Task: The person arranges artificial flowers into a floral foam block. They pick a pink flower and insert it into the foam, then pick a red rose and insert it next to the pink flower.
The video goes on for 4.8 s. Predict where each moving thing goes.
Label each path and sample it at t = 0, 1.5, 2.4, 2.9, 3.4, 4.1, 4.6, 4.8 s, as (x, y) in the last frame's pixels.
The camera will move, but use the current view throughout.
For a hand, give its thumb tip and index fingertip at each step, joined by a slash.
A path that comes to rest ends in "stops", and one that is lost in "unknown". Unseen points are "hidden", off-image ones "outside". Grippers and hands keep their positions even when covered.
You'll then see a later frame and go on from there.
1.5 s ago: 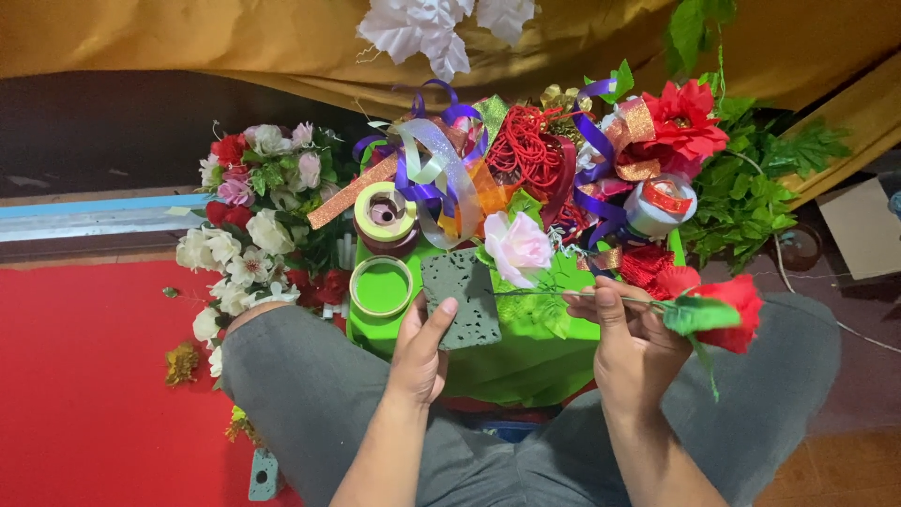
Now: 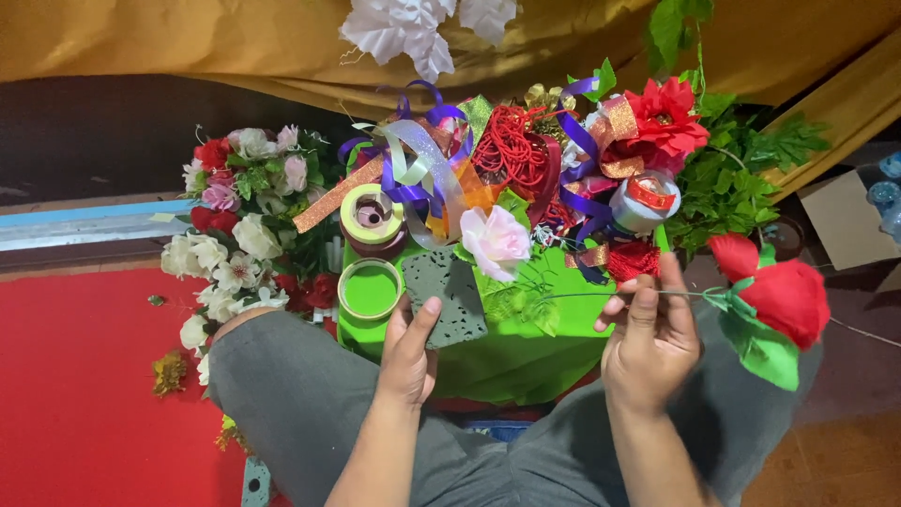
red artificial rose with leafy stem: (770, 300) (737, 327) (716, 317) (724, 321) (712, 317) (703, 315) (682, 320) (677, 313)
pale pink artificial flower: (494, 242) (503, 251) stops
right hand: (647, 290)/(661, 264) (611, 315)/(609, 308) (594, 311)/(589, 307) (598, 314)/(595, 309) (592, 311)/(588, 307) (586, 308)/(579, 304) (571, 308)/(567, 304) (568, 304)/(564, 298)

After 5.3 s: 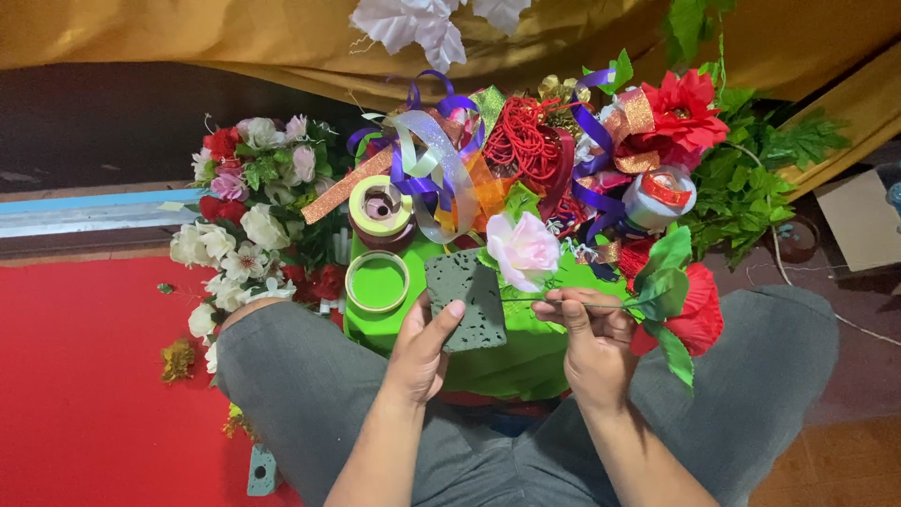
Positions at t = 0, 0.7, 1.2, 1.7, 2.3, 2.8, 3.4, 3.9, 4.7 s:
red artificial rose with leafy stem: (681, 308) (650, 300) (635, 311) (613, 311) (606, 303) (597, 319) (592, 304) (618, 317) (684, 306)
right hand: (569, 299)/(566, 297) (552, 314)/(554, 300) (555, 308)/(541, 311) (581, 317)/(568, 288) (562, 314)/(566, 295) (553, 324)/(579, 310) (546, 304)/(554, 311) (556, 321)/(559, 302) (571, 304)/(569, 298)

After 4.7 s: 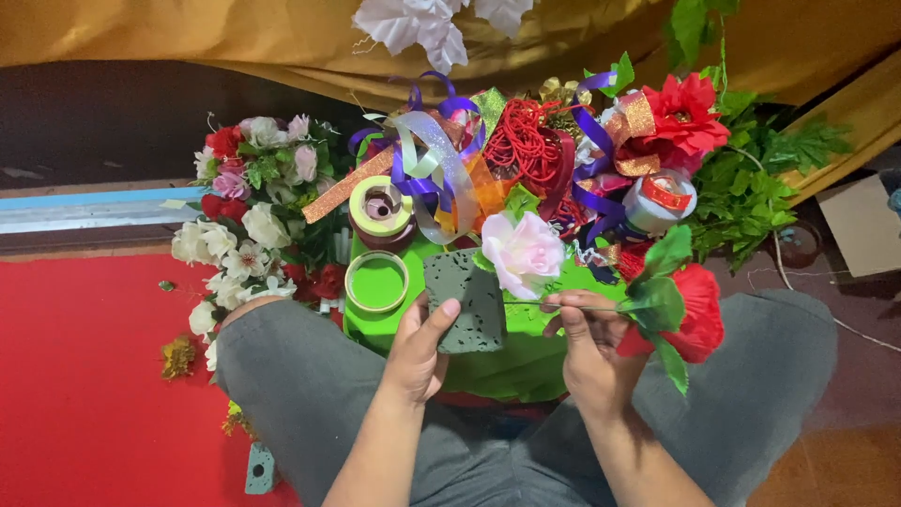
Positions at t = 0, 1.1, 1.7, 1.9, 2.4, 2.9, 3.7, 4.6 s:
red artificial rose with leafy stem: (679, 310) (730, 293) (721, 287) (704, 280) (673, 296) (659, 294) (640, 300) (578, 298)
right hand: (566, 307)/(565, 301) (609, 296)/(603, 294) (598, 293)/(594, 290) (584, 294)/(583, 291) (566, 302)/(562, 299) (556, 305)/(553, 299) (574, 302)/(564, 303) (559, 372)/(599, 276)

